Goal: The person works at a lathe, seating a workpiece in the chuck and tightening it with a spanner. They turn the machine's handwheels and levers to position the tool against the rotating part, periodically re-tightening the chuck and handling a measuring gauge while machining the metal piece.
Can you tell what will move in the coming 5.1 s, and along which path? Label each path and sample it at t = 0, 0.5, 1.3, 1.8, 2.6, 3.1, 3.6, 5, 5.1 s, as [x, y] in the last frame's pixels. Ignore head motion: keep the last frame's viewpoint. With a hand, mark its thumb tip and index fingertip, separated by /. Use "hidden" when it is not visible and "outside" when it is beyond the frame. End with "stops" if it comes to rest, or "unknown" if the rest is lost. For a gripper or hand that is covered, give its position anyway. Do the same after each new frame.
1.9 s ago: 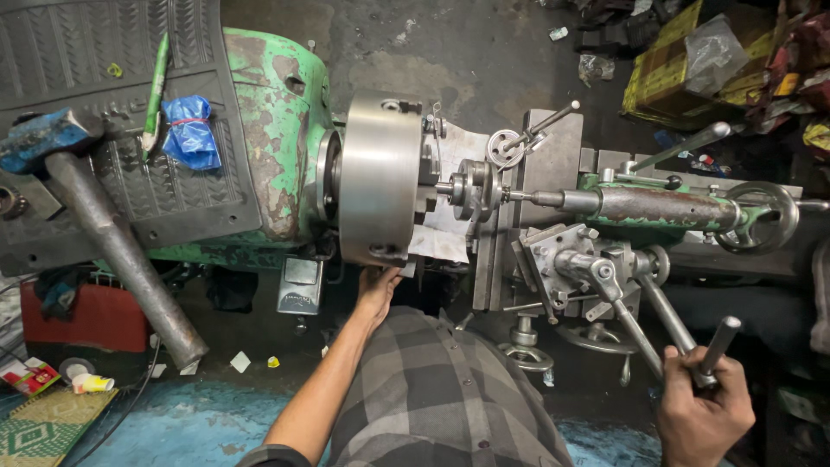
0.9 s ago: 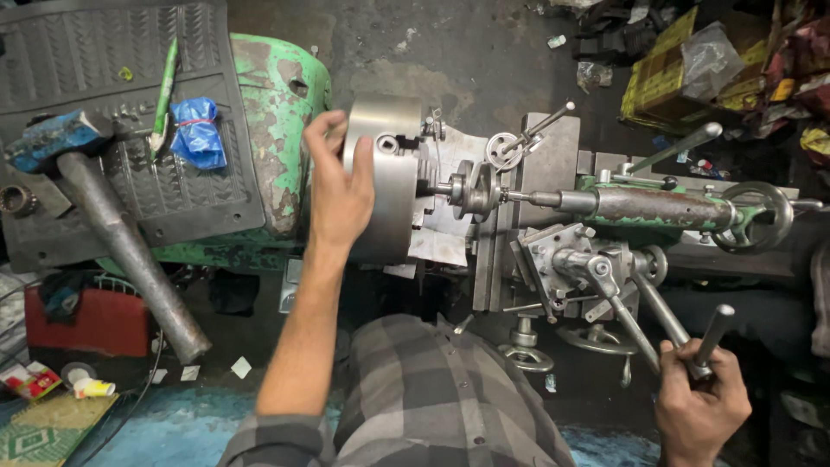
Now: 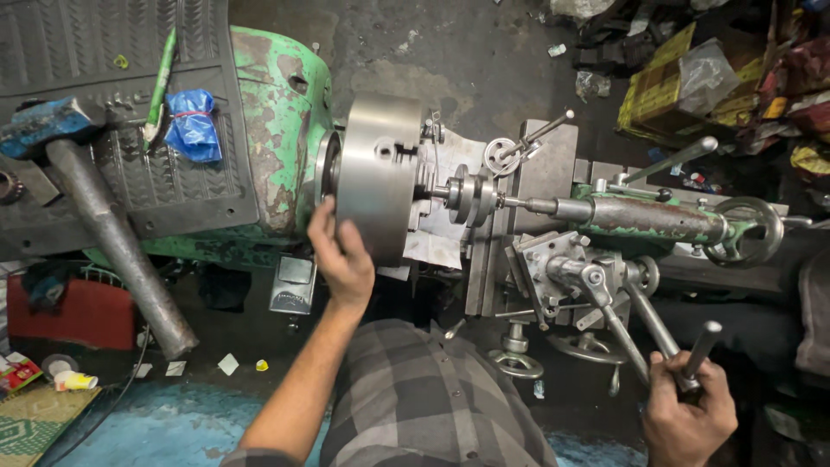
steel T-handle chuck key: [676, 362] [602, 298] [480, 184] [498, 177] [498, 180] [517, 186] [530, 199] [403, 185] [395, 198]
round steel lathe chuck: [383, 178] [385, 177] [396, 168] [390, 173] [389, 173] [385, 176] [386, 181] [388, 178] [380, 185]
left hand: [348, 229]/[333, 204] [350, 257]/[351, 233] [351, 233]/[345, 224] [356, 175]/[346, 156] [352, 258]/[327, 235] [356, 243]/[329, 206] [364, 186]/[335, 143] [353, 258]/[338, 223] [336, 267]/[317, 237]
right hand: [657, 359]/[669, 370] [578, 281]/[599, 272] [453, 193]/[470, 171] [465, 186]/[486, 161] [473, 187]/[492, 163] [495, 193]/[512, 168] [509, 206]/[529, 183] [394, 204]/[403, 175] [383, 214]/[389, 187]

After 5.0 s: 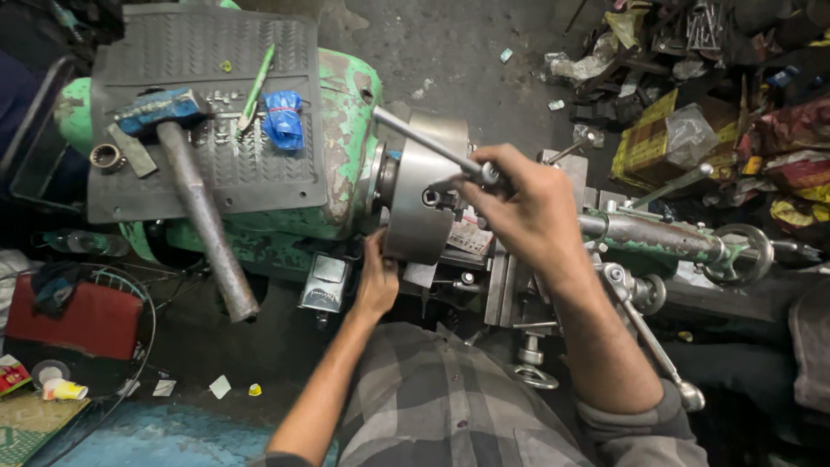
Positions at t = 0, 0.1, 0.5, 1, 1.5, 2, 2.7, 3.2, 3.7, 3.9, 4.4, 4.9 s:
steel T-handle chuck key: [472, 170] [465, 179] [437, 177] [450, 201] [467, 194] [414, 256] [472, 238] [413, 270] [408, 287] [413, 288] [441, 340] [729, 314]
small steel crankshaft workpiece: hidden hidden hidden [508, 245] [508, 245] [516, 222] [502, 200] [491, 200] [502, 202] stops
left hand: [390, 257]/[381, 223] [384, 256]/[372, 226] [464, 218]/[467, 160] [458, 211]/[461, 166] [471, 203]/[460, 180] [406, 262]/[425, 254] [403, 217]/[388, 189] [369, 260]/[370, 241] [275, 303]/[316, 293] [281, 290]/[323, 286] [311, 276]/[340, 272] [315, 290]/[297, 283]
right hand: [463, 186]/[472, 161] [454, 192]/[462, 170] [456, 213]/[463, 184] [475, 228]/[491, 188] [549, 172]/[531, 169] [438, 279]/[428, 238] [482, 255]/[469, 237] [450, 286]/[417, 261] [492, 335]/[424, 296] [501, 356]/[428, 311] [462, 355]/[441, 338] [694, 338]/[723, 364]

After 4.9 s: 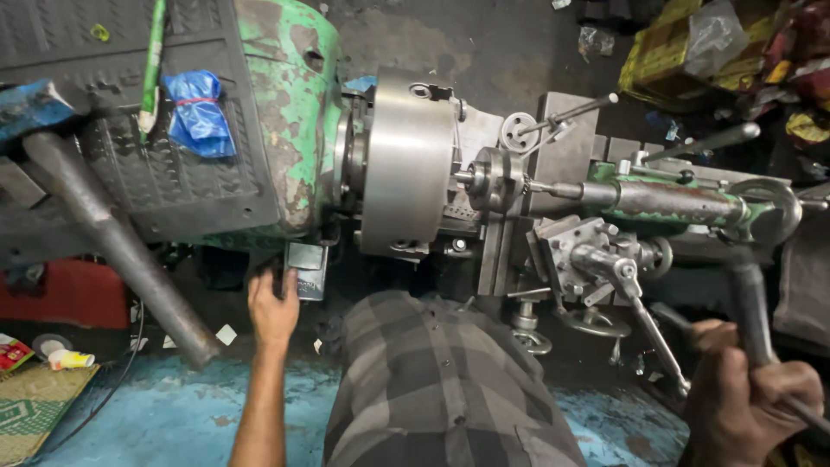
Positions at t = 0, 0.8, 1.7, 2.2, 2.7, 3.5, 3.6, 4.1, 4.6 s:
steel T-handle chuck key: [752, 331] [713, 338] [699, 332] [696, 333] [553, 393] [453, 292] [448, 269] [408, 281] [396, 305]
round steel lathe chuck: [409, 166] [409, 166] [411, 169] [405, 168] [405, 164] [412, 175] [411, 170] [379, 194] [309, 172]
small steel crankshaft workpiece: [497, 180] [497, 180] [498, 182] [497, 181] [496, 179] [493, 193] [493, 191] [465, 221] [379, 197]
left hand: [293, 274]/[273, 266] [416, 274]/[396, 272] [370, 202]/[356, 156] [370, 254]/[351, 219] [369, 242]/[355, 213] [371, 205]/[364, 196] [374, 199]/[367, 197] [316, 271]/[315, 238] [199, 329]/[235, 280]
right hand: [708, 356]/[735, 383] [692, 340]/[698, 366] [682, 338]/[687, 365] [677, 339]/[684, 363] [529, 366]/[544, 387] [452, 295]/[451, 290] [458, 283]/[449, 272] [430, 295]/[417, 266] [474, 334]/[426, 284]

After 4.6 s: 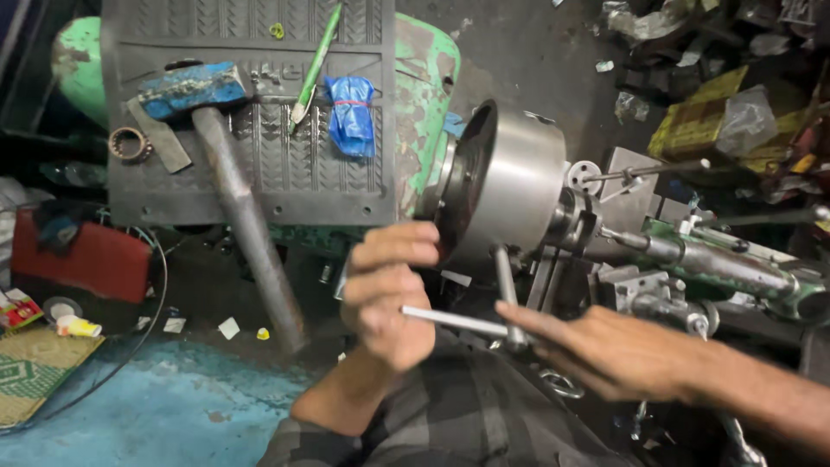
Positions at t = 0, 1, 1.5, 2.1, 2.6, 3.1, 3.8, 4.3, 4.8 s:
steel T-handle chuck key: [510, 322] [461, 394] [553, 273] [509, 333] [480, 350] [470, 358] [485, 390] [647, 406] [798, 422]
left hand: [378, 313]/[409, 273] [428, 268]/[451, 240] [434, 273]/[446, 254] [439, 334]/[449, 285] [434, 374]/[447, 381] [412, 377]/[414, 382] [386, 289]/[394, 277] [355, 277]/[331, 258] [408, 295]/[397, 266]
right hand: [553, 363]/[507, 307] [488, 411]/[466, 382] [555, 304]/[560, 278] [492, 359]/[481, 320] [499, 396]/[475, 359] [475, 381]/[468, 360] [499, 408]/[502, 391] unknown

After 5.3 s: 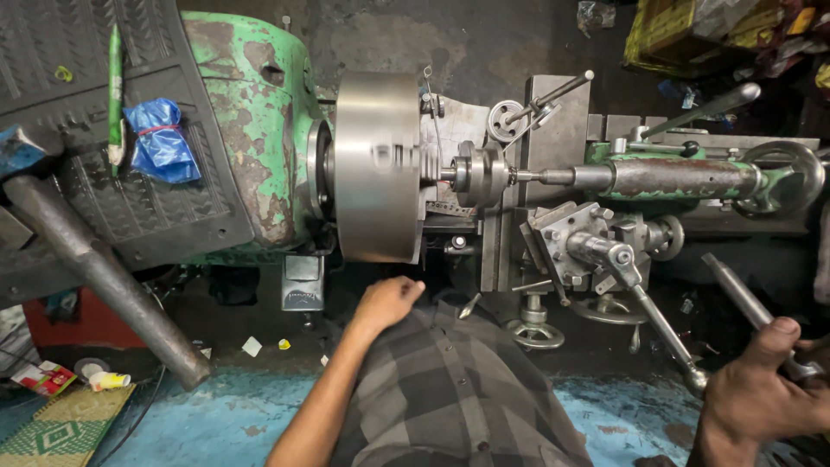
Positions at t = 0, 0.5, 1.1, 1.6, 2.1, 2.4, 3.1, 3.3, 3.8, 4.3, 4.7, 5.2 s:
steel T-handle chuck key: [768, 330] [767, 324] [766, 324] [722, 298] [412, 120] [389, 211] [396, 270] [408, 240] [391, 279] [384, 321] [427, 306] [393, 305]
round steel lathe chuck: [379, 166] [379, 166] [379, 168] [383, 166] [371, 188] [361, 263] [361, 263] [361, 263] [361, 263] [365, 211] [365, 207] [385, 168]
small steel crankshaft workpiece: [481, 175] [481, 175] [480, 174] [480, 173] [465, 215] [465, 215] [465, 215] [465, 215] [465, 215] [471, 200] [470, 215] [477, 175]
left hand: [425, 280]/[418, 280] [399, 281]/[410, 267] [349, 236]/[327, 206] [353, 254]/[356, 238] [331, 273]/[319, 244] [356, 240]/[362, 174] [391, 247]/[379, 201] [396, 227]/[381, 184] [392, 234]/[377, 200] [386, 371]/[385, 376] [336, 269]/[298, 217] [356, 259]/[341, 230]
right hand: [771, 343]/[769, 362] [775, 349]/[776, 353] [772, 345]/[770, 357] [721, 303]/[736, 301] [384, 133]/[429, 125] [379, 192]/[403, 134] [376, 338]/[424, 278] [392, 400]/[439, 355] [329, 367]/[377, 299] [404, 341]/[397, 310] [437, 319]/[427, 317] [426, 327]/[387, 295]

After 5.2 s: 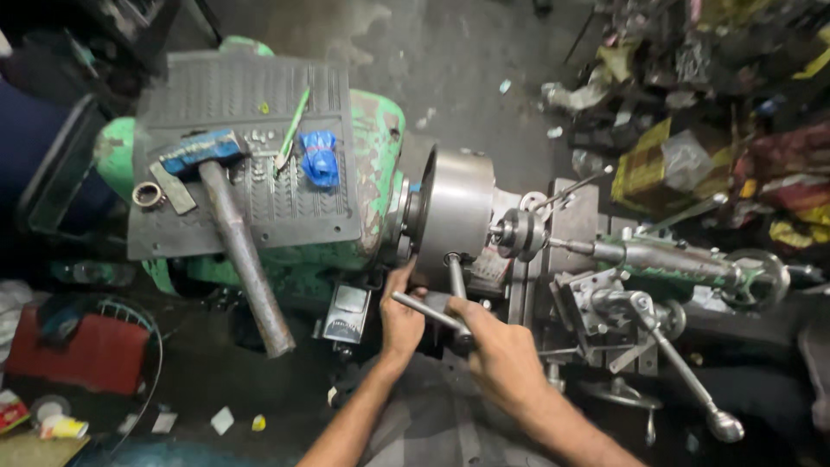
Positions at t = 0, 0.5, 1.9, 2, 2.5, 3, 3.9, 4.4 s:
steel T-handle chuck key: [458, 314] [444, 333] [425, 370] [430, 354] [435, 405] [472, 403] [452, 381] [384, 355]
left hand: [418, 284]/[409, 259] [421, 338]/[432, 310] unknown
right hand: [482, 339]/[456, 302] [454, 391]/[437, 355] [434, 400]/[435, 387] [438, 409]/[421, 383] [446, 421]/[449, 398] [484, 418]/[484, 395] [466, 390]/[462, 374] outside/[829, 312]

